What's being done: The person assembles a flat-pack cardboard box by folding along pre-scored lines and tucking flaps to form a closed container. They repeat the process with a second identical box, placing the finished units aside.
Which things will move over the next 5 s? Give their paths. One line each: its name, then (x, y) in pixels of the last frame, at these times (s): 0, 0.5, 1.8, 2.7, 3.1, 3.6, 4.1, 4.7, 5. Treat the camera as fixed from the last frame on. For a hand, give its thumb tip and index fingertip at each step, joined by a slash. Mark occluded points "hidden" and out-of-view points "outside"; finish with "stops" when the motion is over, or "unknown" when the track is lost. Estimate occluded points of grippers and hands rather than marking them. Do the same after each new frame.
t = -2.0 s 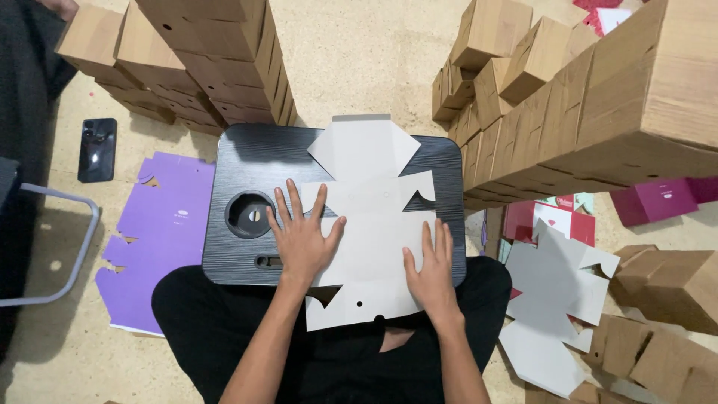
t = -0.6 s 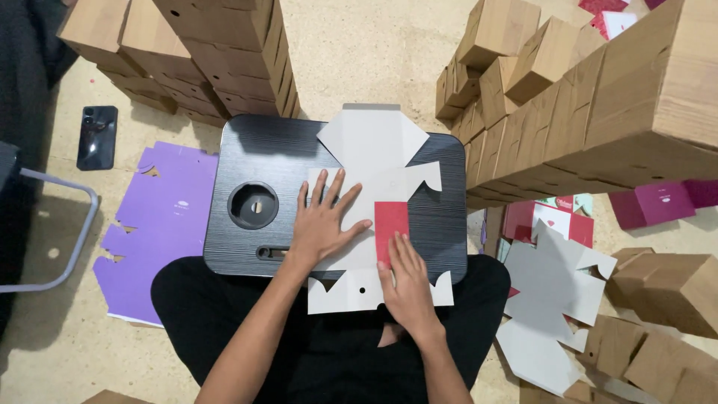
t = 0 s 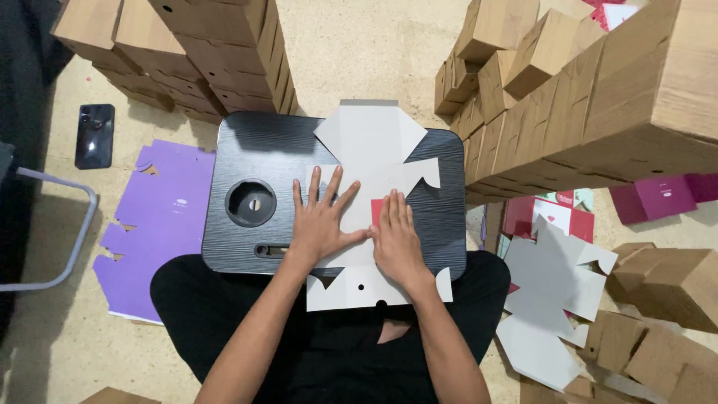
left hand: (372, 229)/(359, 184) (323, 223)/(291, 227) (354, 219)/(354, 199) (373, 274)/(370, 232) (375, 275)/(370, 266) (330, 287)/(324, 268) (338, 268)/(342, 264) (351, 250)/(359, 224) (355, 237)/(359, 210)
right hand: (373, 226)/(384, 200) (378, 227)/(385, 199) (393, 232)/(385, 197) (391, 228)/(387, 195) (417, 241)/(381, 229) (413, 292)/(423, 247) (409, 270)/(406, 263) (377, 267)/(381, 235) (378, 250)/(378, 219)

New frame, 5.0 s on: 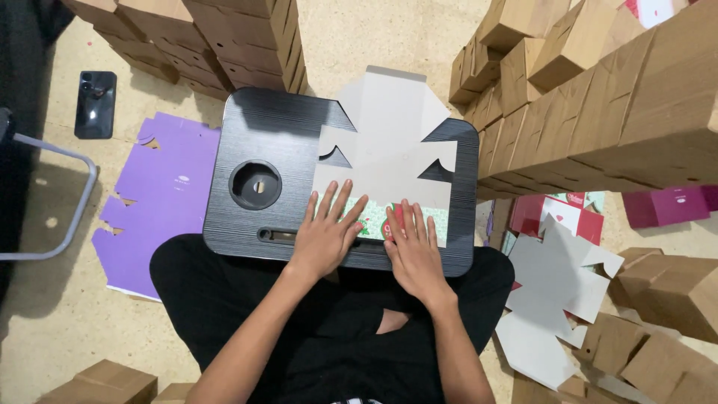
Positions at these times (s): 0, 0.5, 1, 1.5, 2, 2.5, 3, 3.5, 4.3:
red and green floral cardboard box: (386, 180) (386, 170) (386, 171) (365, 180) (350, 203) (374, 188) (372, 182) (375, 181) (370, 172)
left hand: (362, 226)/(368, 198) (362, 218)/(367, 190) (339, 217)/(337, 186) (350, 270)/(371, 235) (292, 285)/(327, 287) (268, 239)/(311, 227) (336, 273)/(348, 229) (339, 242)/(347, 226) (357, 199)/(353, 197)
right hand: (385, 241)/(387, 209) (347, 240)/(365, 203) (420, 235)/(434, 204) (402, 266)/(403, 264) (393, 262)/(383, 250) (367, 267)/(363, 266) (422, 247)/(415, 232) (419, 247)/(407, 237) (400, 203)/(396, 194)

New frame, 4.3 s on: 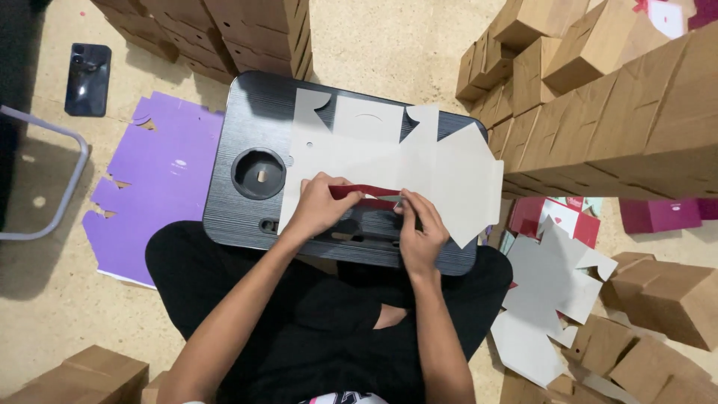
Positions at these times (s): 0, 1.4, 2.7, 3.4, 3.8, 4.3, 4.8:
red and green floral cardboard box: (379, 166) (379, 159) (383, 160) (378, 159) (365, 174) (380, 177) (401, 191)
left hand: (364, 194)/(359, 191) (315, 257)/(325, 200) (300, 218)/(306, 214) (356, 200)/(360, 203) (345, 208)/(350, 203) (381, 216)/(378, 213) (373, 216)/(378, 209)
right hand: (409, 200)/(405, 190) (378, 190)/(369, 183) (400, 203)/(380, 188) (392, 204)/(368, 193) (393, 203)/(383, 213) (368, 255)/(365, 240) (403, 268)/(413, 246)

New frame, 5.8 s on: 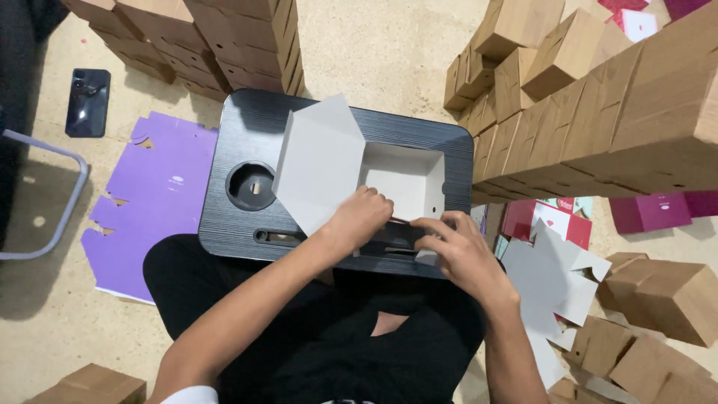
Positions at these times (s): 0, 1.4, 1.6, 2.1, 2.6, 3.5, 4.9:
red and green floral cardboard box: (390, 185) (394, 185) (392, 187) (395, 188) (395, 184) (384, 183) (374, 175)
left hand: (382, 216)/(381, 217) (384, 218)/(388, 209) (384, 218)/(389, 211) (390, 220)/(398, 206) (354, 267)/(374, 229) (365, 220)/(371, 215) (342, 185)/(338, 152)
right hand: (443, 246)/(421, 248) (432, 223)/(421, 212) (430, 224)/(421, 215) (414, 222)/(410, 210) (408, 213)/(413, 225) (393, 222)/(388, 219) (400, 218)/(396, 207)

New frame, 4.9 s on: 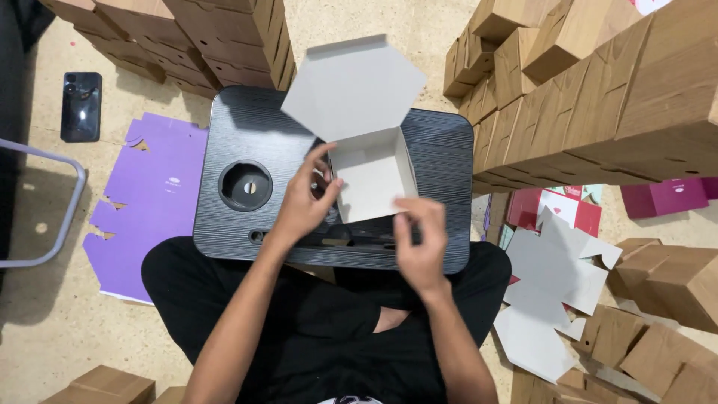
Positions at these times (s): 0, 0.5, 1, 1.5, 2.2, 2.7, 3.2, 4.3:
red and green floral cardboard box: (370, 171) (373, 172) (375, 170) (373, 166) (382, 157) (383, 163) (379, 169) (373, 168)
left hand: (338, 182)/(332, 147) (340, 169)/(327, 150) (341, 163)/(331, 136) (339, 145)/(329, 117) (346, 156)/(327, 109) (341, 197)/(342, 159) (352, 208)/(348, 180) (342, 178)/(331, 141)
right hand: (398, 215)/(392, 204) (419, 166)/(416, 152) (415, 170)/(421, 157) (432, 158)/(430, 145) (447, 144)/(439, 132) (417, 186)/(418, 165) (398, 216)/(410, 177) (410, 172)/(411, 142)

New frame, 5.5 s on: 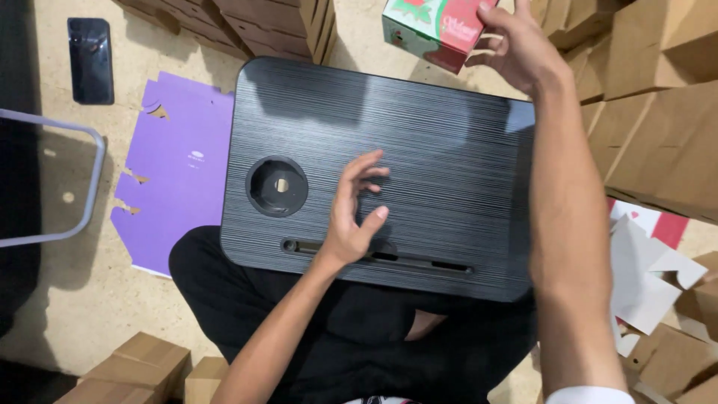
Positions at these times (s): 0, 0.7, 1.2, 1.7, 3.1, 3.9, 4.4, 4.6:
red and green floral cardboard box: (435, 25) (424, 32) (413, 18) (379, 35) (360, 54) (375, 44) stops
left hand: (382, 207)/(375, 160) (394, 201)/(402, 193) (397, 205)/(405, 197) (396, 204)/(403, 197) (395, 198)/(403, 193) (391, 188)/(402, 193) (413, 194)/(422, 197) (416, 193)/(425, 195)
right hand: (478, 16)/outside (442, 28)/(468, 1) (419, 70)/outside (392, 80)/(384, 17) (383, 92)/(372, 47) (423, 68)/(419, 52) (577, 312)/(569, 302) (558, 302)/(586, 298)

